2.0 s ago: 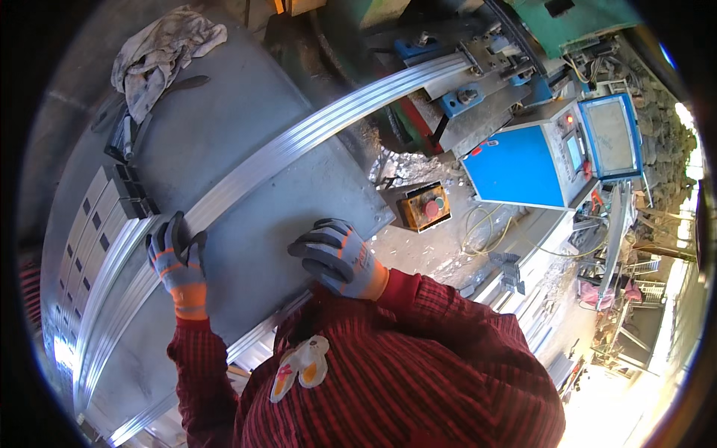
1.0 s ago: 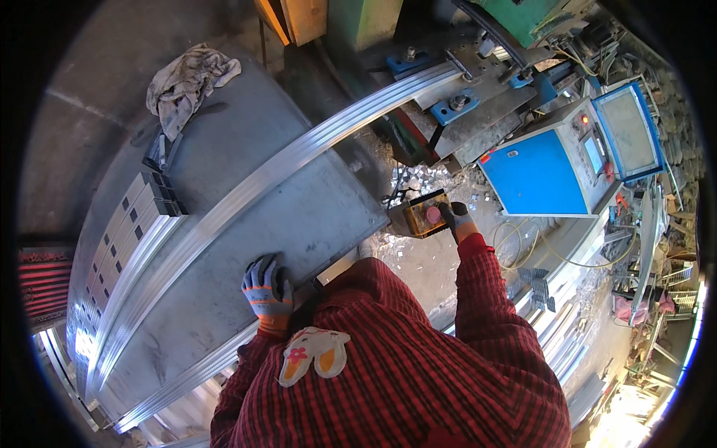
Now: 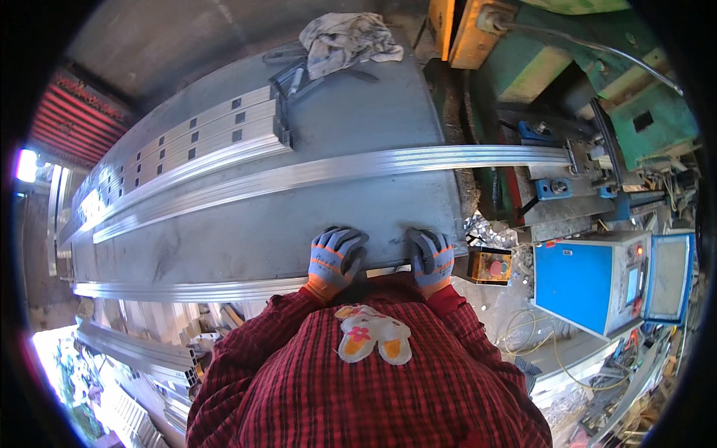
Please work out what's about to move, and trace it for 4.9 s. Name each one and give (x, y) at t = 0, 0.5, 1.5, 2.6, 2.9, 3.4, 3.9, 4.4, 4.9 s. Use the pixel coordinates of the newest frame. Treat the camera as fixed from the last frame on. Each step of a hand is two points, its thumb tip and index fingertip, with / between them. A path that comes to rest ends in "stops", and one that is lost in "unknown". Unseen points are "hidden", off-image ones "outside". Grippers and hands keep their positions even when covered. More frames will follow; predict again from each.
left hand: (359, 258)/(363, 239) (365, 257)/(367, 237) (368, 256)/(370, 237) (349, 259)/(355, 240) (350, 259)/(356, 240) (348, 259)/(355, 239) stops
right hand: (413, 252)/(410, 232) (421, 243)/(416, 231) (422, 243)/(416, 231) (404, 255)/(401, 231) (405, 255)/(402, 231) (404, 254)/(402, 231) (403, 255)/(401, 230) (482, 278)/(491, 264) (490, 287)/(499, 266)

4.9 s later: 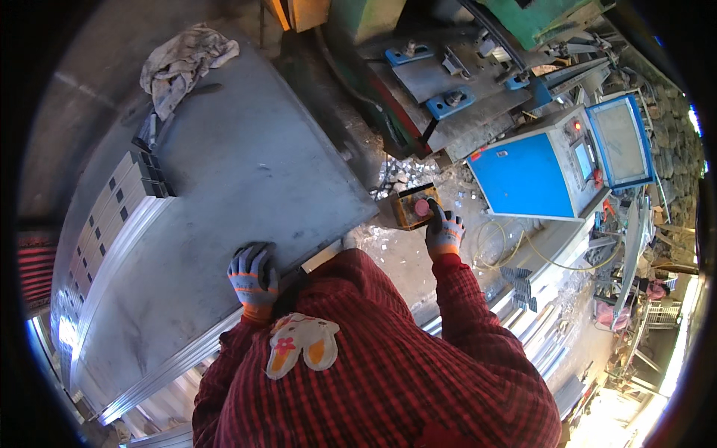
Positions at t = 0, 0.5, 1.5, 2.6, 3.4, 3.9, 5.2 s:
left hand: (270, 270)/(266, 249) (275, 269)/(270, 251) (206, 268)/(199, 251) (83, 252)/(90, 251) (195, 283)/(204, 277) (264, 281)/(261, 279) (272, 268)/(267, 267)
right hand: (432, 224)/(431, 201) (380, 219)/(377, 201) (344, 222)/(330, 209) (344, 216)/(337, 206) (341, 221)/(332, 204) (356, 213)/(350, 205) (360, 202)/(356, 190)

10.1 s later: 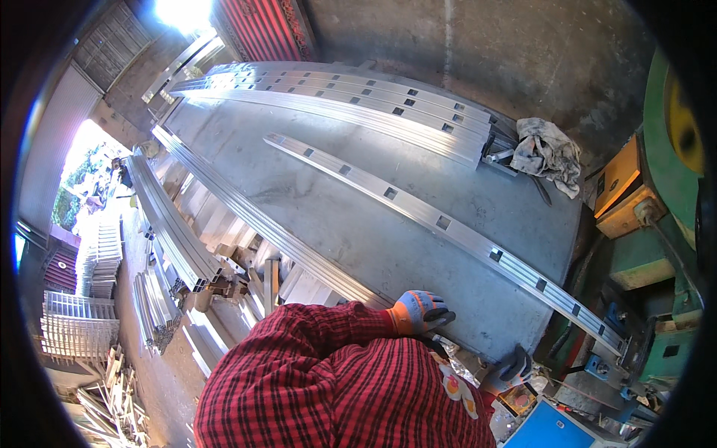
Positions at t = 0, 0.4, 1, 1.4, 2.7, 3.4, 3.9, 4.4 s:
left hand: (446, 319)/(439, 315) (446, 319)/(439, 315) (444, 320)/(439, 315) (445, 319)/(439, 315) (423, 308)/(424, 305) (414, 308)/(422, 301) (420, 309)/(424, 306) (420, 310)/(424, 304)
right hand: (516, 356)/(521, 348) (514, 356)/(521, 349) (515, 356)/(521, 348) (515, 355)/(521, 348) (497, 358)/(510, 345) stops

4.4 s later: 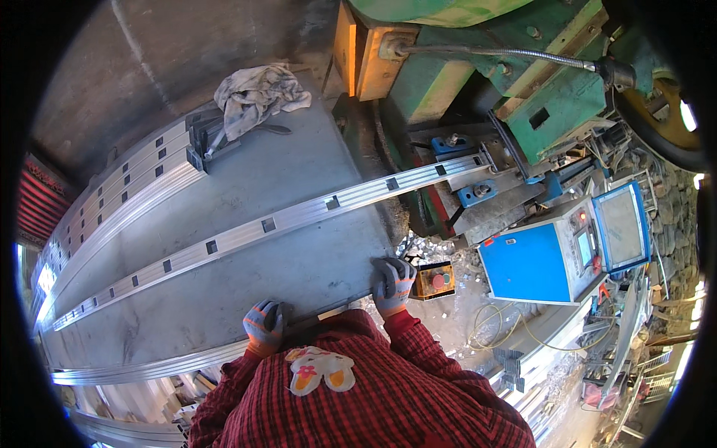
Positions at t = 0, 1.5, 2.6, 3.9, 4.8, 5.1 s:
long aluminum ladder rail: (252, 232) (252, 232) (252, 232) (252, 232) (261, 220) (232, 220)
left hand: (281, 314)/(278, 306) (303, 301)/(298, 300) (303, 302)/(296, 300) (296, 306)/(294, 301) (272, 245)/(269, 209) (263, 256)/(260, 221)
right hand: (379, 279)/(376, 260) (390, 262)/(390, 251) (390, 263)/(390, 252) (386, 266)/(385, 257) (352, 213)/(349, 181) (348, 227)/(340, 195)

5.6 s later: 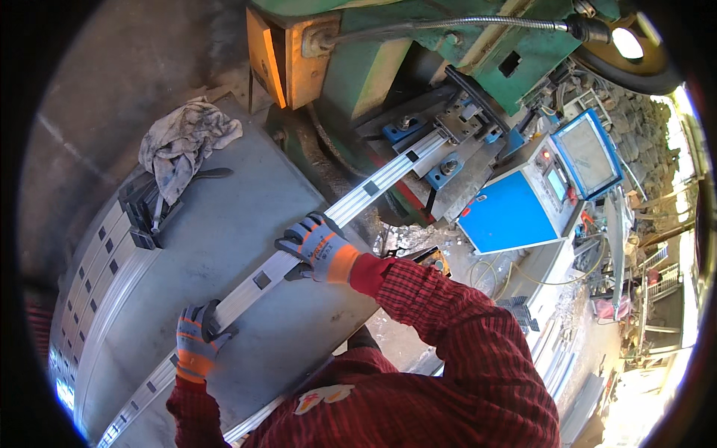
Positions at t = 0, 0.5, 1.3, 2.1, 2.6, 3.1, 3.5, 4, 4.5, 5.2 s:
long aluminum ladder rail: (218, 317) (220, 314) (176, 376) (383, 359) (554, 247) stops
orange air blow gun with hose: (586, 218) (586, 218) (586, 218) (586, 218) (586, 218) (581, 216) (615, 217) (528, 222) (500, 211) (483, 184)
left hand: (235, 335)/(216, 305) (224, 337)/(206, 308) (174, 401)/(155, 378) (301, 318)/(293, 293) (450, 308)/(450, 300) (506, 291)/(503, 286) (534, 281)/(531, 274) (544, 265)/(537, 258) (525, 275)/(509, 259) (515, 292)/(503, 282)
right hand: (298, 273)/(283, 245) (285, 278)/(276, 250) (208, 367)/(198, 344) (382, 334)/(378, 318) (581, 238)/(586, 238) (592, 227)/(593, 229) (610, 259)/(604, 256) (552, 261)/(540, 252) (502, 226)/(491, 217) (491, 195)/(487, 185)

